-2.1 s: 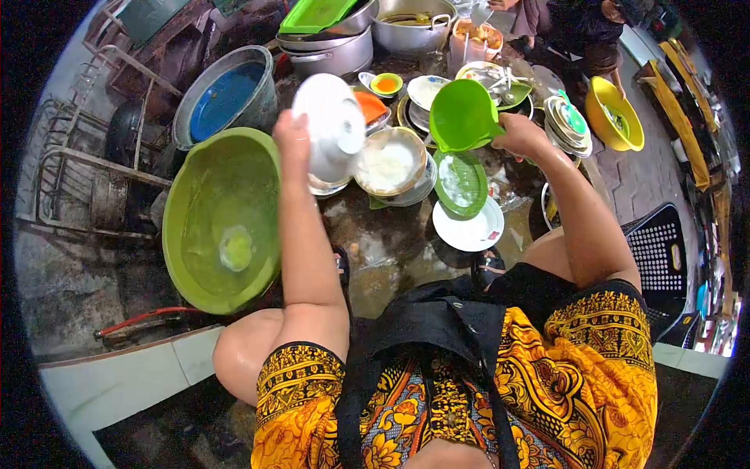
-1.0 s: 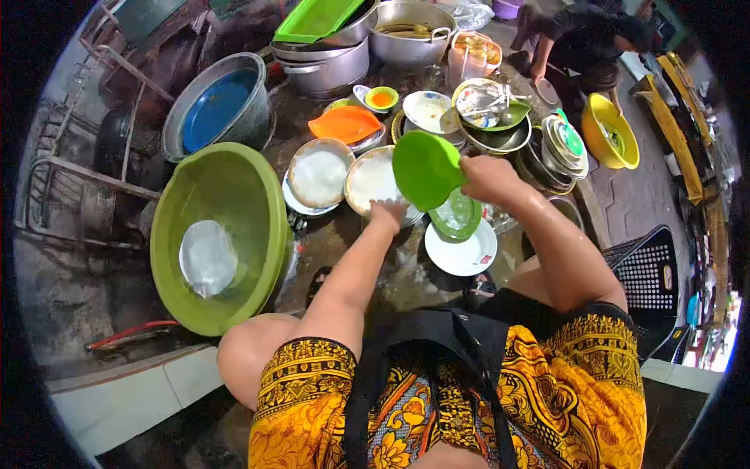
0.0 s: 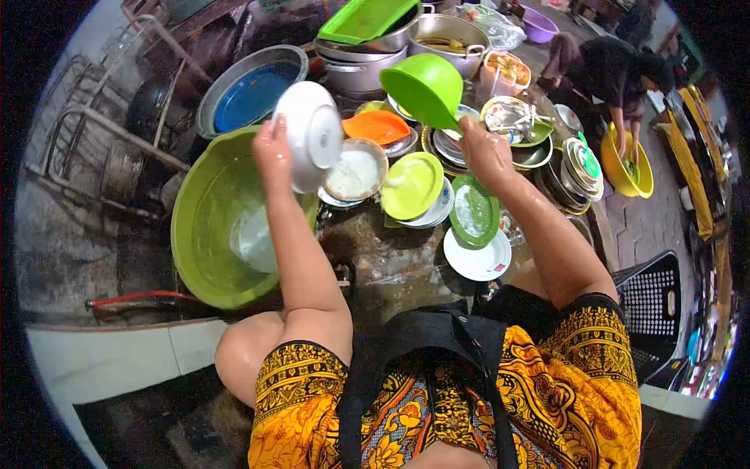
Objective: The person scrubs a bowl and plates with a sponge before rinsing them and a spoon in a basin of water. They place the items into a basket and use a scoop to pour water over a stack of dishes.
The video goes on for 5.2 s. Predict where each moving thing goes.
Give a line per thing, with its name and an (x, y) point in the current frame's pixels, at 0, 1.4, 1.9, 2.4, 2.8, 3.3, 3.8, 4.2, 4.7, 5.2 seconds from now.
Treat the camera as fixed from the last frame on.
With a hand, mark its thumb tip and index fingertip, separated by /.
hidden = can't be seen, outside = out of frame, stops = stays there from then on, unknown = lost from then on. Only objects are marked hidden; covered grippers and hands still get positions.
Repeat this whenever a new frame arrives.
green plastic water scoop: (424, 89) (294, 162) (446, 183) (470, 182) (478, 149) (466, 164) (466, 178) (471, 172) (470, 141) (301, 141)
white bowl with brown rim: (309, 135) (267, 227) (267, 227) (267, 227) (267, 227) hidden hidden hidden hidden hidden
lime green plastic plate: (412, 185) (412, 185) (411, 184) (420, 183) (370, 140) (261, 193) (266, 221) stops
small white dish: hidden hidden hidden (404, 183) (404, 183) (404, 183) (414, 181) (417, 190) (356, 123) (239, 214)
left hand: (281, 117)/(283, 121) (281, 161)/(289, 151) (413, 219)/(412, 209) (433, 201)/(433, 194) (359, 127)/(351, 128) (270, 185)/(260, 189) (418, 208)/(414, 203) (437, 204)/(436, 203) (342, 118)/(334, 117) (251, 209)/(250, 213)
right hand: (463, 132)/(469, 133) (334, 193)/(345, 184) (484, 212)/(489, 205) (503, 211)/(508, 195) (506, 186)/(514, 170) (500, 193)/(508, 185) (502, 203)/(507, 186) (506, 199)/(510, 183) (505, 173)/(504, 166) (366, 180)/(365, 174)

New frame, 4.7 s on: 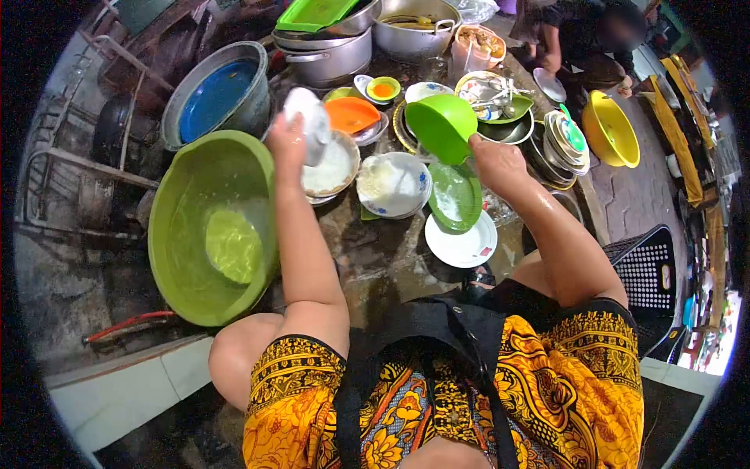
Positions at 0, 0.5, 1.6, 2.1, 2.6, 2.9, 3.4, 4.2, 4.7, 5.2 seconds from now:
green plastic water scoop: (442, 127) (256, 150) (298, 154) (445, 196) (454, 187) (451, 187) (448, 184) (452, 179) (447, 178) (445, 172)
small white dish: (308, 124) (208, 231) (232, 243) stops
left hand: (300, 116)/(292, 115) (221, 222)/(221, 225) (296, 154)/(308, 137) (403, 220)/(404, 214) (415, 220)/(414, 213) (399, 220)/(396, 214) (404, 201)/(392, 194) (396, 195)/(394, 189) (399, 186)/(400, 187) (385, 185)/(384, 186)
right hand: (484, 159)/(483, 151) (329, 184)/(327, 176) (366, 190)/(374, 177) (490, 220)/(495, 204) (499, 217)/(500, 193) (496, 214)/(499, 194) (496, 210)/(496, 189) (500, 205)/(504, 187) (495, 206)/(496, 184) (493, 201)/(496, 182)

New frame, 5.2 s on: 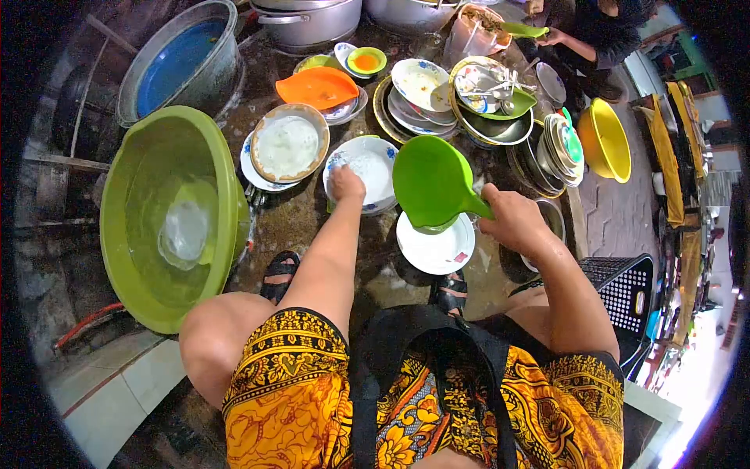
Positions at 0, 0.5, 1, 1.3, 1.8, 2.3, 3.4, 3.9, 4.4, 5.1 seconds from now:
green plastic water scoop: (432, 182) (427, 182) (430, 184) (423, 189) (393, 189) (424, 106) (178, 218) (165, 227) (366, 177) (440, 207)
white bowl with blue flowers: (362, 172) (360, 171) (359, 172) (359, 171) (354, 172) (368, 150) (172, 243) (185, 225) stops
white bowl with blue flowers: hidden hidden hidden hidden hidden (359, 197) (359, 197) (359, 197) (359, 197) (365, 176)
left hand: (356, 175)/(355, 175) (369, 175)/(366, 171) (395, 194)/(387, 172) (386, 206)/(384, 193) (375, 222)/(378, 212) (360, 152)/(358, 148) (172, 234)/(173, 236) (159, 210)/(165, 194) (350, 189)/(349, 181) (368, 215)/(368, 206)
right hand: (486, 226)/(491, 202) (481, 224)/(487, 200) (484, 227)/(489, 201) (478, 229)/(482, 206) (457, 228)/(453, 214) (486, 174)/(483, 162) (214, 250)/(215, 239) (213, 252)/(221, 235) (439, 238)/(440, 220) (487, 255)/(488, 237)

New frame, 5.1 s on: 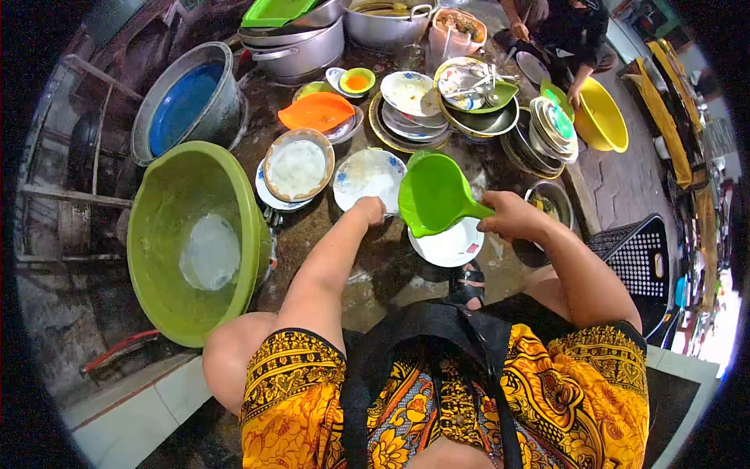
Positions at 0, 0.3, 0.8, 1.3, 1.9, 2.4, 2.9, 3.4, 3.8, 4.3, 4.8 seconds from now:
green plastic water scoop: (435, 195) (435, 189) (434, 185) (441, 136) (284, 128) (204, 217) (206, 237) (311, 178) (404, 197) (417, 172) (471, 172)
white bowl with blue flowers: (369, 183) (370, 179) (366, 179) (396, 177) (177, 197) (195, 254) (209, 256) stops
lime green leaf-shaped dish: hidden hidden hidden (360, 191) (360, 191) (360, 191) (360, 191) (360, 191) (362, 185) (375, 169) (230, 156)
left hand: (378, 219)/(378, 212) (384, 213)/(389, 203) (381, 218)/(378, 211) (386, 190)/(382, 184) (165, 194)/(165, 185) (194, 245)/(191, 245) (177, 234)/(187, 227) (293, 161)/(307, 160) (347, 200)/(355, 205) (358, 185)/(368, 182) (245, 184)/(220, 168)
right hand: (484, 229)/(484, 214) (482, 224)/(484, 206) (476, 220)/(477, 203) (485, 183)/(485, 170) (364, 184)/(375, 181) (236, 239)/(235, 235) (233, 252)/(240, 250) (377, 218)/(377, 205) (445, 226)/(449, 220) (458, 209)/(460, 196) (512, 199)/(513, 199)

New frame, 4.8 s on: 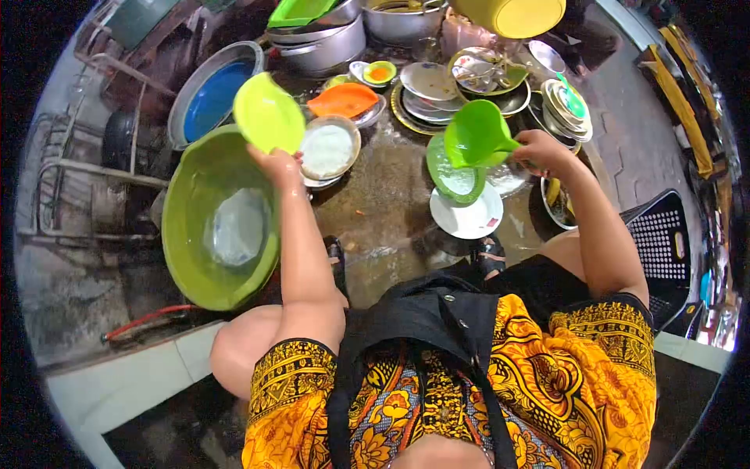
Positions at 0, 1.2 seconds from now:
green plastic water scoop: (478, 135) (493, 179)
lime green leaf-shaped dish: (268, 115) (221, 208)
left hand: (279, 150)/(257, 138) (468, 196)/(461, 200)
right hand: (517, 157)/(520, 159) (533, 204)/(525, 188)

